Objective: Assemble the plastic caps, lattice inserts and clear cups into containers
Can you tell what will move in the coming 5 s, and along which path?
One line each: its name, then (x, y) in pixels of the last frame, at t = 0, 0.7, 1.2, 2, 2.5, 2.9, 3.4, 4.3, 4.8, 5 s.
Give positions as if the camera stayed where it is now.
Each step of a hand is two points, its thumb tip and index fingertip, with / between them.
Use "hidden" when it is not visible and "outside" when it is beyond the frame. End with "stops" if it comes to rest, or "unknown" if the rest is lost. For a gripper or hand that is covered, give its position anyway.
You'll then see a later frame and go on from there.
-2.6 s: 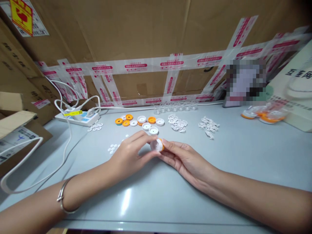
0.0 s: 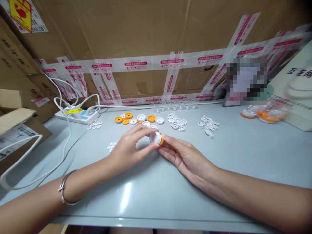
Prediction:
orange plastic cap: (162, 138) (161, 137) (160, 134) (169, 164) (163, 159) (158, 147) (150, 139) (147, 139) stops
white plastic cap: (156, 138) (154, 134) (150, 130) (144, 192) (146, 180) (133, 136) (138, 129) (141, 133) stops
left hand: (157, 144)/(160, 132) (156, 139)/(160, 129) (153, 133)/(156, 123) (137, 205)/(168, 178) (142, 187)/(166, 165) (131, 148)/(148, 127) (134, 138)/(146, 120) (131, 141)/(147, 122) stops
right hand: (163, 136)/(159, 137) (165, 134)/(159, 134) (165, 131)/(159, 129) (175, 169)/(168, 157) (168, 163)/(163, 153) (164, 150)/(158, 143) (157, 139)/(151, 135) (154, 140)/(151, 135) stops

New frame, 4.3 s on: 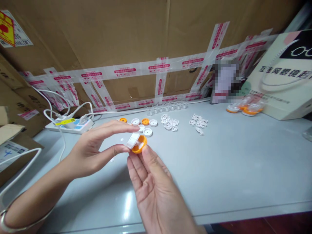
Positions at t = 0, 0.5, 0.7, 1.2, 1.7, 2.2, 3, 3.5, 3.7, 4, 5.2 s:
orange plastic cap: (139, 144) (139, 145) (140, 145) (140, 145) (141, 146) (141, 147) (140, 148) (138, 149) (138, 151) (138, 151) (140, 154)
white plastic cap: (133, 140) (132, 140) (133, 140) (134, 142) (134, 142) (135, 142) (135, 146) (133, 148) (133, 150) (133, 150) (133, 153)
left hand: (125, 148)/(138, 129) (125, 148)/(138, 130) (126, 148)/(138, 129) (127, 148)/(140, 133) (125, 148)/(138, 132) (127, 148)/(139, 133) (127, 150)/(144, 139) (125, 148)/(143, 142) (128, 152)/(143, 144) (128, 152)/(144, 146) (136, 158)/(148, 150)
right hand: (146, 146)/(143, 140) (145, 145)/(143, 140) (144, 146)/(142, 141) (144, 145)/(142, 138) (143, 146)/(140, 140) (144, 147)/(140, 140) (145, 147)/(139, 143) (142, 146)/(136, 144) (143, 147)/(135, 147) (142, 147)/(136, 148) (145, 150)/(141, 149)

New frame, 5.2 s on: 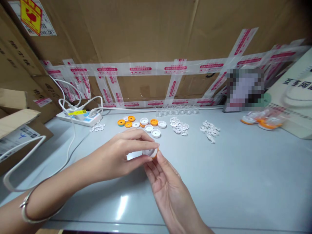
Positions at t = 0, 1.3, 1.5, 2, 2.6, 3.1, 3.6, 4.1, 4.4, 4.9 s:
orange plastic cap: (156, 153) hidden hidden hidden (159, 157) stops
white plastic cap: (150, 151) (156, 149) (156, 149) (158, 151) stops
white lattice holder stem: hidden hidden hidden hidden hidden (213, 134) (172, 134) (139, 121) (142, 124) (143, 127)
left hand: (150, 157)/(163, 151) (160, 155)/(163, 148) (159, 156)/(162, 147) (160, 160)/(164, 146) (156, 164)/(164, 148) (156, 162)/(165, 148) (154, 138)/(158, 131) (140, 125)/(144, 121) (143, 127)/(145, 124) (145, 130)/(147, 129)
right hand: (158, 151)/(154, 148) (156, 151)/(158, 151) (171, 137)/(172, 138) (209, 139)/(217, 137) (211, 135)/(218, 133) (217, 138)/(218, 139) (173, 128)/(172, 128) (164, 111)/(162, 112) (173, 122)/(174, 121) (175, 121)/(177, 122)

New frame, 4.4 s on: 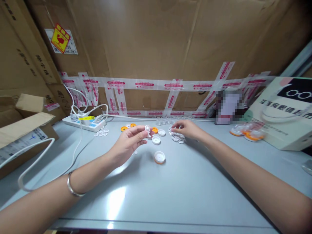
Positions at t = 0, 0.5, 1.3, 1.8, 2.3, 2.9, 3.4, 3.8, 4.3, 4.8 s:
white lattice holder stem: (148, 130) (149, 132) (158, 142) (153, 136) (155, 140) (154, 140) (154, 138) (152, 136) (154, 140) (154, 141)
white round lattice insert: hidden hidden (158, 133) (158, 135) (156, 140) (156, 140) (155, 138) (153, 136) (155, 141) (155, 142)
left hand: (149, 132)/(150, 130) (150, 135)/(152, 135) (155, 146)/(163, 141) (153, 141)/(158, 133) (153, 142)/(159, 139) (154, 144)/(157, 143) (151, 138)/(154, 136) (152, 137)/(152, 138) (154, 141)/(154, 141) (154, 142)/(154, 141)
right hand: (171, 130)/(173, 130) (173, 130)/(175, 131) (155, 135)/(157, 133) (157, 139)/(153, 130) (157, 140)/(151, 133) (152, 141)/(151, 140) (156, 136)/(152, 137) (180, 121)/(179, 123) (171, 138)/(172, 136) (178, 137)/(174, 136)

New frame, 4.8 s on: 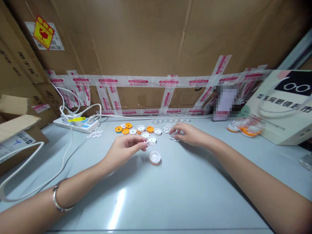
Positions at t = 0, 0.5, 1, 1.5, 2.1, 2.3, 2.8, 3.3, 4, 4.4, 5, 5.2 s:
white lattice holder stem: (148, 142) (148, 142) (148, 142) (148, 142) (150, 141) (149, 142) (149, 144) (147, 143) (152, 139) (153, 142) (154, 155) (154, 155)
white round lattice insert: (173, 138) (170, 137) (169, 136) (173, 136) (153, 140) (153, 141) (150, 144) (148, 143) (152, 139) (153, 142) (155, 155) (155, 155)
left hand: (148, 143)/(148, 142) (148, 144)/(148, 143) (148, 143)/(148, 142) (148, 143)/(147, 143) (145, 145)/(149, 146) (144, 146)/(148, 144) (148, 148)/(150, 142) (147, 146)/(148, 143) (150, 150)/(150, 138) (149, 148)/(150, 141) (158, 164)/(156, 155) (158, 164)/(156, 155)
right hand: (174, 136)/(170, 135) (174, 137)/(169, 136) (173, 136)/(171, 139) (175, 136)/(175, 137) (157, 142)/(157, 142) (156, 143)/(156, 143) (152, 146)/(153, 145) (150, 147)/(148, 139) (155, 137)/(157, 133) (155, 141)/(164, 135) (155, 154)/(152, 155) (156, 155)/(152, 156)

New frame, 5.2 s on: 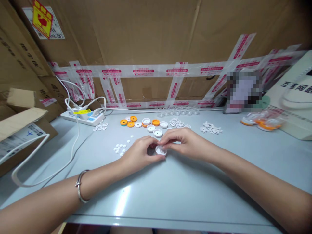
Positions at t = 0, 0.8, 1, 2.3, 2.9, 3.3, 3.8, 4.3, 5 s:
orange plastic cap: hidden hidden hidden hidden (154, 141) (153, 132) (156, 137) (156, 142) (156, 144)
white plastic cap: (161, 151) (160, 150) (160, 150) (158, 150) (156, 137) (156, 129) (158, 134) (159, 139) (159, 141)
white lattice holder stem: (161, 148) (160, 147) (161, 146) (159, 146) (159, 132) (161, 124) (164, 128) (166, 132) (167, 134)
white round lattice insert: (161, 148) (161, 147) (162, 146) (160, 146) (160, 131) (163, 122) (166, 126) (168, 129) (169, 132)
clear plastic cup: hidden hidden hidden (161, 143) (160, 131) (163, 121) (166, 126) (169, 129) (170, 133)
left hand: (164, 157)/(162, 148) (162, 155)/(162, 148) (161, 155)/(162, 148) (162, 156)/(160, 137) (161, 142)/(151, 128) (157, 134)/(152, 126) (159, 136)/(162, 129) (159, 140)/(165, 135) (160, 141)/(160, 134)
right hand: (162, 147)/(158, 149) (174, 121)/(171, 117) (198, 104)/(198, 100) (161, 149)/(160, 141) (162, 141)/(161, 128) (164, 133)/(167, 118) (167, 127)/(175, 125) (171, 135)/(177, 129) (167, 134)/(162, 131)

